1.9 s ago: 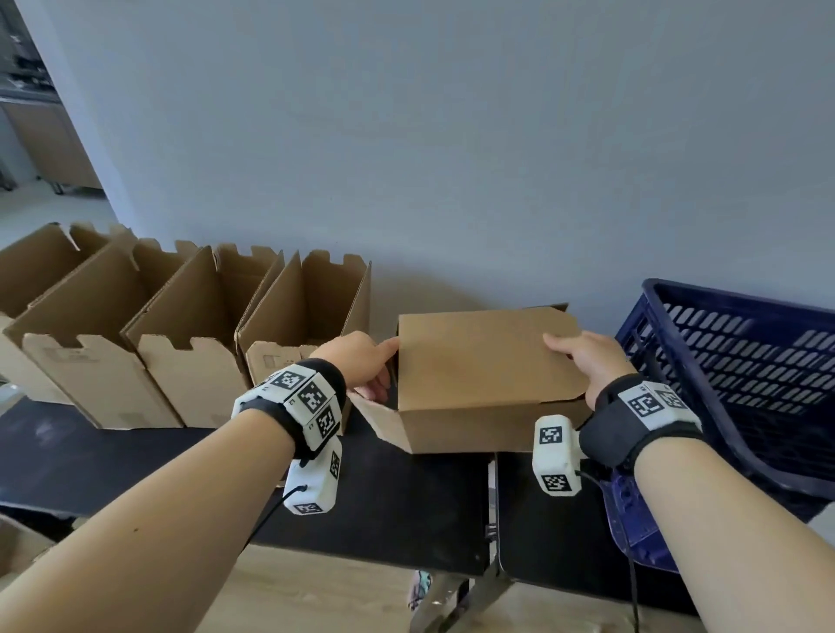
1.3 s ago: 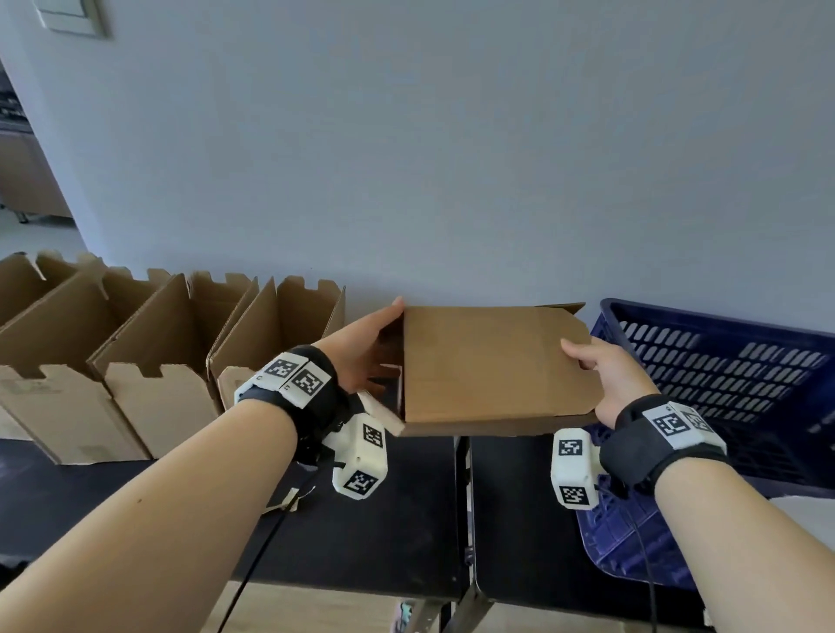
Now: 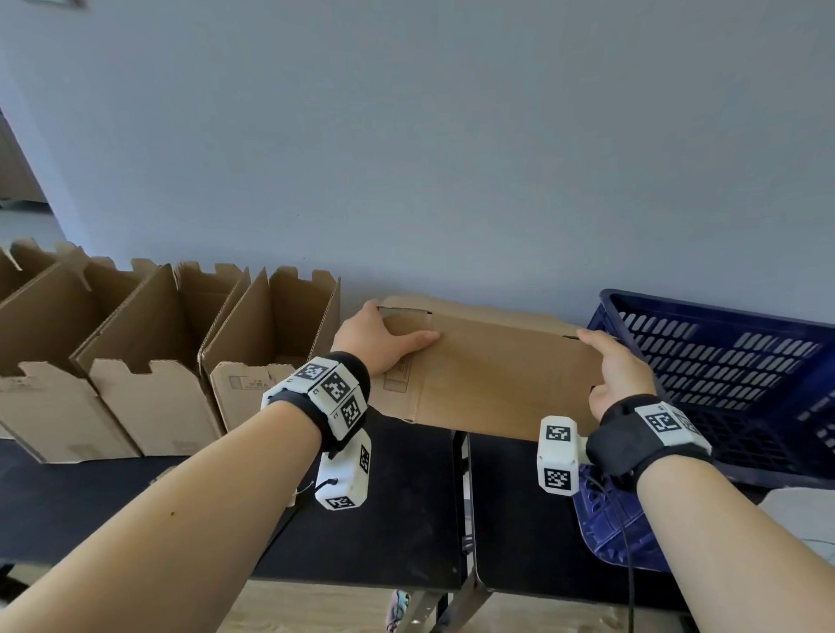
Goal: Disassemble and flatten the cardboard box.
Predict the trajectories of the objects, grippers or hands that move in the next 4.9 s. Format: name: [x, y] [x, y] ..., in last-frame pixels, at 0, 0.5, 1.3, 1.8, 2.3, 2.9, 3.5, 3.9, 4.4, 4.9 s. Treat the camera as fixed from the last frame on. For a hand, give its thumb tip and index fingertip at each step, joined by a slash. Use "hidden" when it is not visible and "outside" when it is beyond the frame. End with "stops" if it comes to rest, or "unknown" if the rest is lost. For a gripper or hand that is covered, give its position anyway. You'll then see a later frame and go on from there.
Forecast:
brown cardboard box: [483, 371] [466, 346] [503, 318] [507, 336] [494, 324] [467, 442] [464, 466] [456, 443] [493, 338] [575, 243]
left hand: [439, 333]/[383, 304] [412, 322]/[400, 311] [439, 312]/[462, 319] [454, 304]/[482, 317] [423, 282]/[423, 257] [443, 393]/[441, 371] [434, 426]/[418, 380] [422, 392]/[399, 388] [425, 312]/[378, 309] [462, 302]/[457, 309]
right hand: [579, 331]/[582, 341] [548, 387]/[561, 388] [529, 320]/[576, 317] [523, 357]/[561, 375] [585, 366]/[587, 366] [561, 357]/[564, 382] [542, 440]/[555, 415] [560, 430]/[563, 402] [555, 372]/[564, 364] [641, 351]/[693, 331]

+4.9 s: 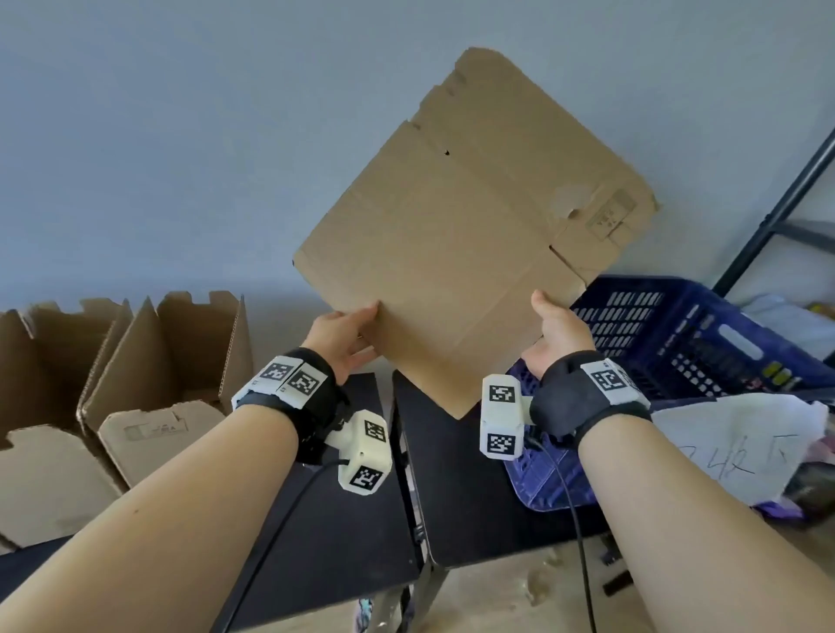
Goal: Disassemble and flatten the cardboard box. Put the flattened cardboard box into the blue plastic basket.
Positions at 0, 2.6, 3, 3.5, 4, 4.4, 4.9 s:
brown cardboard box: [470, 235] [611, 407] [601, 400] stops
left hand: [376, 304]/[372, 311] [544, 378]/[542, 385] [568, 389]/[569, 388] [574, 380]/[569, 379] [594, 308]/[578, 300] [597, 238]/[578, 216] [387, 281]/[370, 253]
right hand: [537, 323]/[573, 299] [618, 376]/[610, 384] [618, 398]/[591, 394] [622, 374]/[601, 381] [628, 306]/[611, 302] [623, 246]/[594, 227] [443, 287]/[410, 266]

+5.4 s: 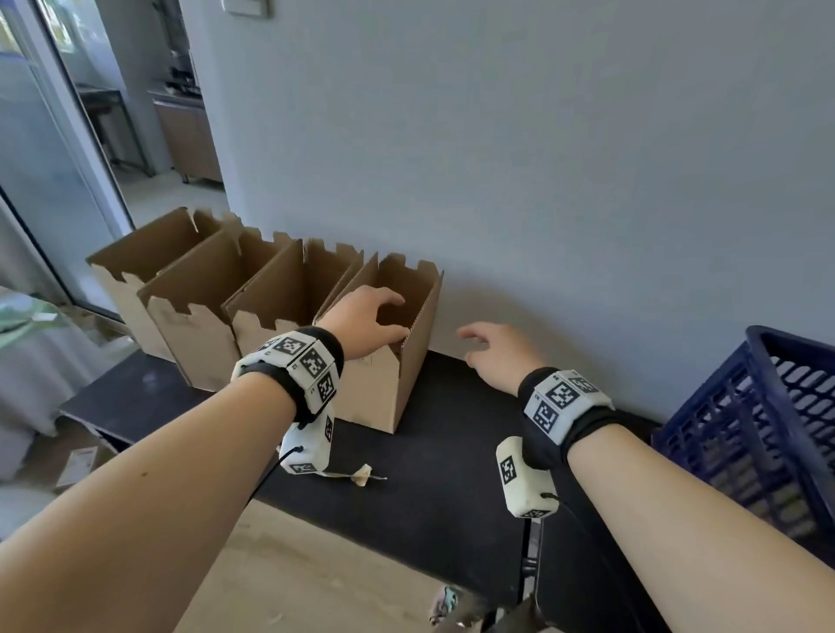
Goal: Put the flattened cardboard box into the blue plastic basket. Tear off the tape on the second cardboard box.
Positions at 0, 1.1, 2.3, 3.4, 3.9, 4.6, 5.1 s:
brown cardboard box: [381, 346] [443, 354] [437, 363] stops
left hand: [408, 330]/[403, 300] [438, 277]/[432, 281] [466, 346]/[474, 305] [477, 356]/[484, 315] stops
right hand: [473, 356]/[455, 331] [495, 347]/[506, 340] [498, 347]/[496, 345] [485, 344]/[493, 344] [488, 347]/[495, 347] [490, 349]/[496, 349] [503, 345]/[496, 340]

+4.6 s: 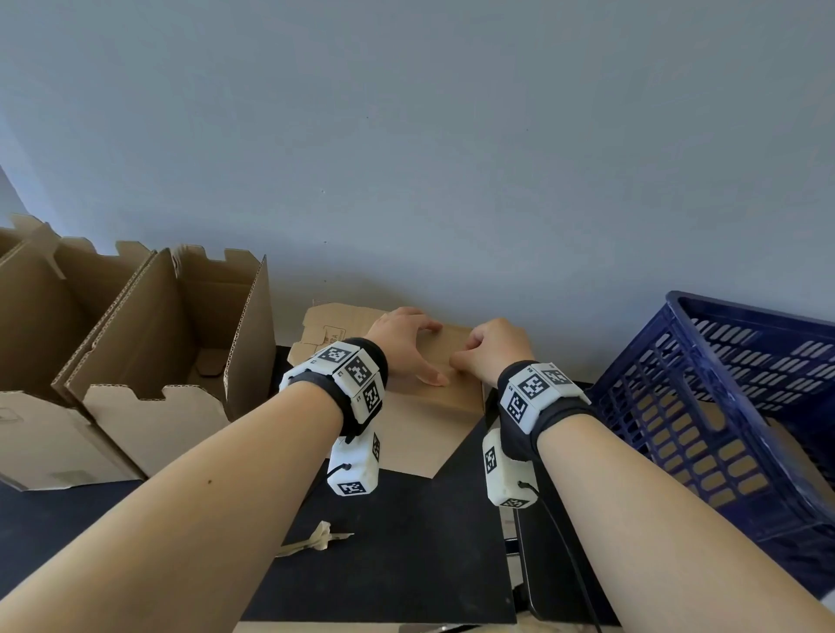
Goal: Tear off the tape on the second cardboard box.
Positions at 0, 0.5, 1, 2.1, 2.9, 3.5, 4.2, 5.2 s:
right hand: [455, 364]/[462, 364] [467, 357]/[459, 353] [462, 356]/[461, 355] [465, 357]/[466, 358] [464, 356]/[465, 357] [461, 349]/[462, 351] [445, 365]/[460, 359] [452, 364]/[454, 360]

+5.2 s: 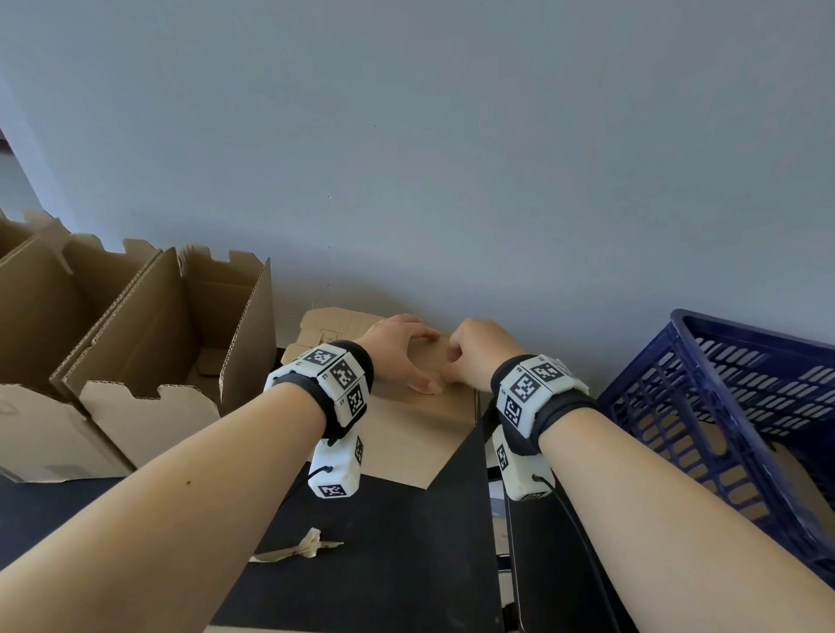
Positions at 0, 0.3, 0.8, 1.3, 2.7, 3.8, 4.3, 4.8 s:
brown cardboard box: [391, 402] [390, 399] [389, 399] [391, 399] [394, 400] [401, 384] [398, 383] [400, 376]
strip of brown tape: hidden hidden hidden [473, 371] [489, 377] [451, 296] [454, 313] [474, 325]
left hand: [438, 389]/[436, 331] [434, 388]/[434, 331] [431, 387]/[433, 331] [431, 389]/[434, 333] [432, 388]/[436, 332] [447, 322]/[447, 281] [436, 321]/[441, 285] [400, 306]/[411, 275]
right hand: [448, 374]/[450, 371] [453, 366]/[460, 373] [440, 368]/[454, 365] [470, 360]/[470, 372] [498, 382]/[500, 379] [462, 288]/[459, 290] [471, 314]/[464, 316] [513, 322]/[500, 320]

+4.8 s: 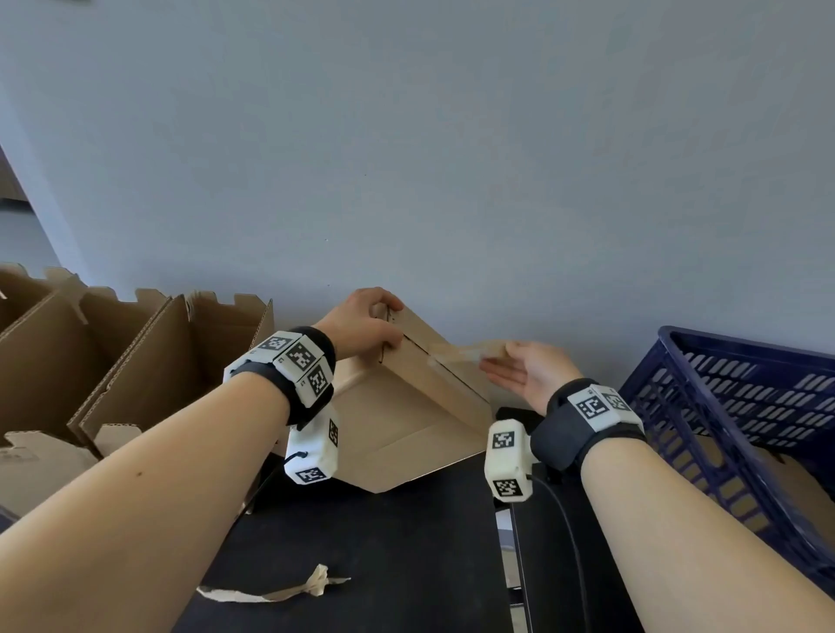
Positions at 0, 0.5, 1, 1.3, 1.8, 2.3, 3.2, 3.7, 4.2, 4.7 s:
brown cardboard box: [398, 405] [412, 426] [447, 436] [451, 425] [438, 412] [452, 400] [450, 391] [450, 392] [466, 391] [471, 394]
strip of brown tape: [467, 352] [457, 323] [474, 359] [494, 371] [524, 362] [501, 361] [538, 355] [542, 364] [540, 347] [531, 337]
left hand: [395, 338]/[404, 308] [436, 392]/[412, 320] [457, 437]/[447, 352] [438, 428]/[441, 345] [414, 419]/[430, 334] [479, 413]/[480, 330] [457, 401]/[471, 328] [505, 373]/[474, 321] [539, 389]/[513, 316] [520, 368]/[511, 287]
right hand: [503, 347]/[491, 346] [469, 311]/[455, 313] [503, 341]/[494, 344] [543, 364]/[530, 363] [585, 363]/[566, 364] [521, 342]/[531, 349] [580, 355]/[577, 354] [573, 322]/[561, 335] [530, 341]/[528, 345] [522, 330]/[518, 334]

